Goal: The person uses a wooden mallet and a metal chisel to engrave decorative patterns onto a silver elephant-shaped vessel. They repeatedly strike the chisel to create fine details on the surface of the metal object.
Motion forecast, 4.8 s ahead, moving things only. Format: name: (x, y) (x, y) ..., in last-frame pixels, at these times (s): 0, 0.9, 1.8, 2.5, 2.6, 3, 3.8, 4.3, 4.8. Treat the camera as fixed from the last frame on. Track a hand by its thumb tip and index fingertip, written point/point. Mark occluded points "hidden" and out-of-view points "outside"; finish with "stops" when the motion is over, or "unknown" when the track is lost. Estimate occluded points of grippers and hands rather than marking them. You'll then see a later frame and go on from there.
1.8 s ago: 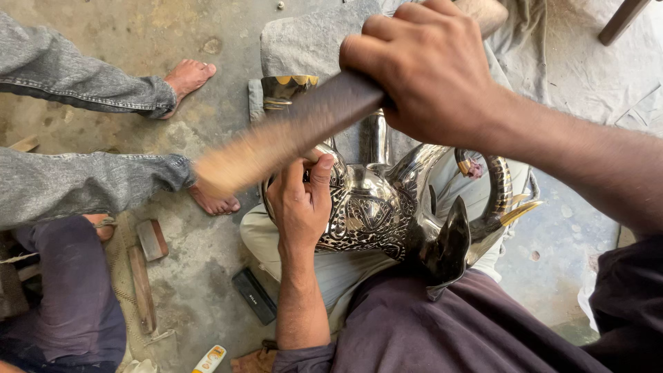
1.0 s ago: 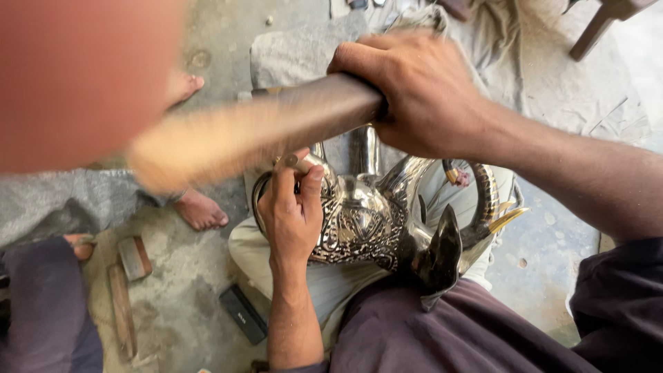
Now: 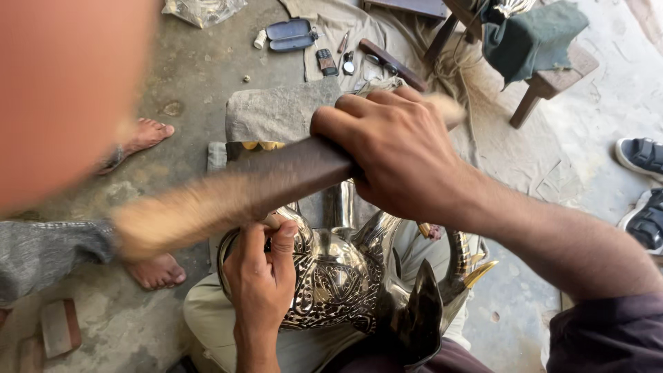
wooden mallet stick: (311, 168) (309, 154) (443, 161) (418, 175) (401, 179) (365, 196) (375, 189) (373, 193) (380, 186)
small metal chisel: (273, 222) (275, 214) (227, 240) (301, 227) (303, 228) hidden hidden hidden hidden
left hand: (291, 223)/(281, 222) (292, 221)/(277, 204) (240, 234)/(221, 224) (320, 223)/(303, 212) (321, 223)/(310, 215) (312, 224)/(304, 226) (312, 225)/(301, 212) (315, 221)/(306, 221) (312, 223)/(302, 214)
right hand: (348, 152)/(331, 135) (343, 165)/(331, 135) (427, 217)/(434, 185) (426, 215)/(434, 160) (418, 208)/(414, 152) (393, 189)/(382, 155) (396, 171)/(392, 154) (409, 185)/(400, 159) (409, 201)/(409, 154)

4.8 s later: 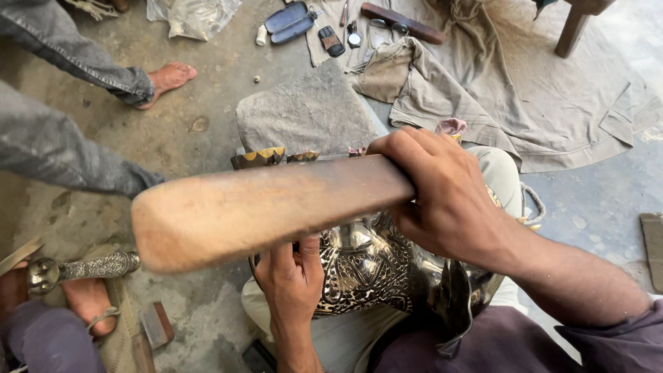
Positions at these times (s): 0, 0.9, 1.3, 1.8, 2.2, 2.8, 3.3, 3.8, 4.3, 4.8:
wooden mallet stick: (352, 192) (365, 203) (398, 195) (396, 191) (374, 190) (357, 176) (356, 183) (390, 177) (419, 147) (434, 138)
small metal chisel: hidden hidden (258, 244) (307, 243) (306, 240) (306, 235) (308, 234) (269, 243) (227, 252) (253, 214)
left hand: (311, 229)/(302, 222) (313, 233)/(303, 224) (271, 241)/(260, 232) (326, 239)/(317, 234) (327, 237)/(319, 229) (323, 239)/(310, 229) (326, 236)/(312, 224) (319, 239)/(309, 232) (240, 247)/(208, 236) (273, 223)/(253, 206)
right hand: (388, 201)/(374, 154) (412, 184)/(396, 161) (415, 211)/(413, 169) (421, 204)/(410, 165) (394, 174)/(379, 152) (396, 192)/(369, 151) (402, 189)/(371, 154) (416, 164)/(399, 144) (435, 185)/(413, 122) (442, 171)/(425, 110)

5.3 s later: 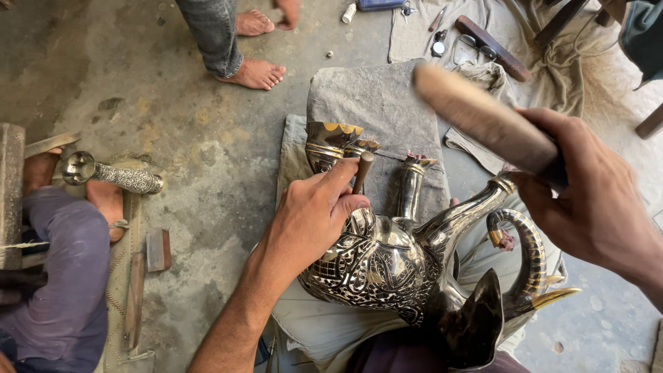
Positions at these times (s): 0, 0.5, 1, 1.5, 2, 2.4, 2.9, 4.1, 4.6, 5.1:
wooden mallet stick: (523, 145) (512, 147) (514, 160) (514, 165) (509, 156) (512, 149) (516, 167) (515, 186) (512, 155) (499, 138)
small metal chisel: (360, 178) (364, 178) (369, 180) (369, 180) (370, 178) (371, 177) (373, 177) (370, 179) (355, 200) (354, 192)
left hand: (369, 201)/(359, 158) (367, 201)/(363, 163) (378, 200)/(363, 174) (380, 200)/(365, 173) (378, 199)/(368, 165) (378, 199)/(369, 168) (378, 198)/(366, 176) (379, 194)/(374, 163) (368, 213)/(360, 187) (368, 207)/(353, 192)
right hand: (518, 179)/(529, 121) (526, 171)/(505, 120) (517, 163)/(499, 128) (516, 169)/(504, 136) (525, 178)/(515, 125) (516, 188)/(510, 129) (527, 174)/(507, 135) (526, 199)/(510, 150) (519, 173)/(511, 126) (509, 148)/(487, 118)

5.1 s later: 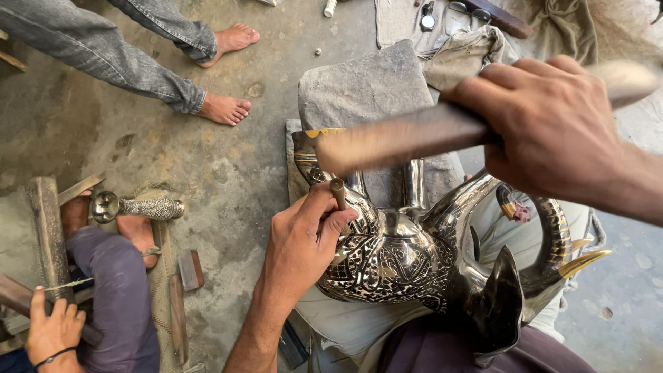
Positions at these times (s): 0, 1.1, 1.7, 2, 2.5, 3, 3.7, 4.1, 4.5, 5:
wooden mallet stick: (482, 119) (460, 119) (468, 127) (483, 102) (498, 79) (491, 97) (443, 127) (371, 134) (411, 114) (421, 144)
small metal chisel: (340, 199) (346, 198) (349, 200) (352, 201) (356, 201) (355, 201) (310, 231) (308, 224) (311, 221) (314, 223)
left hand: (356, 212)/(340, 199) (360, 212)/(348, 186) (360, 216)/(351, 177) (362, 219)/(355, 183) (363, 217)/(356, 184) (362, 219)/(358, 182) (332, 231)/(318, 230) (330, 226)/(319, 231) (333, 222)/(321, 225) (329, 222)/(324, 224)
right hand: (495, 128)/(465, 101) (477, 132)/(453, 100) (485, 136)/(456, 104) (471, 131)/(468, 94) (471, 126)/(470, 115) (469, 144)/(466, 110) (430, 119)/(394, 99) (355, 134)/(333, 124) (365, 139)/(349, 120) (396, 153)/(367, 131)

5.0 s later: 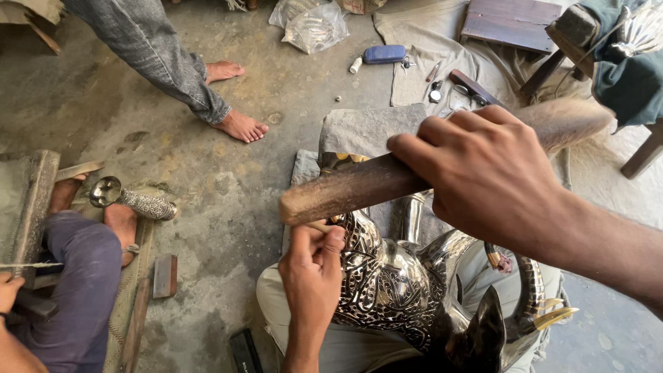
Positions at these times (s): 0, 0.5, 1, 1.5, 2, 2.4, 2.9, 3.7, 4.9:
wooden mallet stick: (445, 163) (451, 137) (413, 112) (374, 116) (377, 113) (394, 129) (424, 130) (344, 125) (399, 131)
small metal chisel: (322, 228) (317, 182) (332, 176) (331, 176) (331, 176) (331, 177) (331, 175) (312, 192) (319, 192)
left hand: (337, 229)/(330, 232) (335, 184)/(316, 172) (352, 182)/(340, 172) (348, 180)/(333, 170) (348, 181)/(336, 170) (347, 181)/(335, 169) (346, 178)/(336, 177) (336, 191)/(325, 194) (338, 189)/(328, 189)
right hand: (422, 168)/(403, 144) (465, 166)/(458, 115) (446, 129)/(426, 82) (405, 133)/(391, 97) (413, 133)/(395, 89) (417, 135)/(399, 106) (433, 134)/(417, 112) (386, 136)/(346, 91) (363, 144)/(356, 118)

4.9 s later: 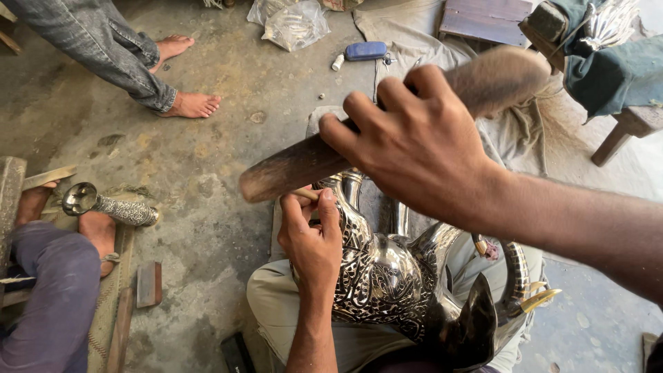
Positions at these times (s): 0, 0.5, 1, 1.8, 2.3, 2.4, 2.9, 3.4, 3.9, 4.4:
wooden mallet stick: (388, 130) (405, 130) (429, 205) (442, 209) (434, 201) (435, 202) (409, 122) (391, 112) (369, 119) (367, 117)
small metal chisel: (309, 194) (311, 200) (308, 195) (296, 207) (310, 196) (317, 197) (314, 192) stops
left hand: (328, 191)/(317, 191) (330, 191)/(327, 194) (328, 192)/(315, 187) (315, 203)/(306, 193) (327, 194)/(313, 186) (334, 195)/(318, 186) (330, 190)/(322, 187) stops
right hand: (353, 143)/(346, 117) (387, 144)/(365, 121) (410, 220)/(416, 199) (424, 209)/(422, 208) (417, 210)/(417, 206) (418, 208)/(417, 206) (425, 130)/(385, 90) (383, 112)/(340, 85) (387, 112)/(337, 93) (372, 111)/(332, 97)

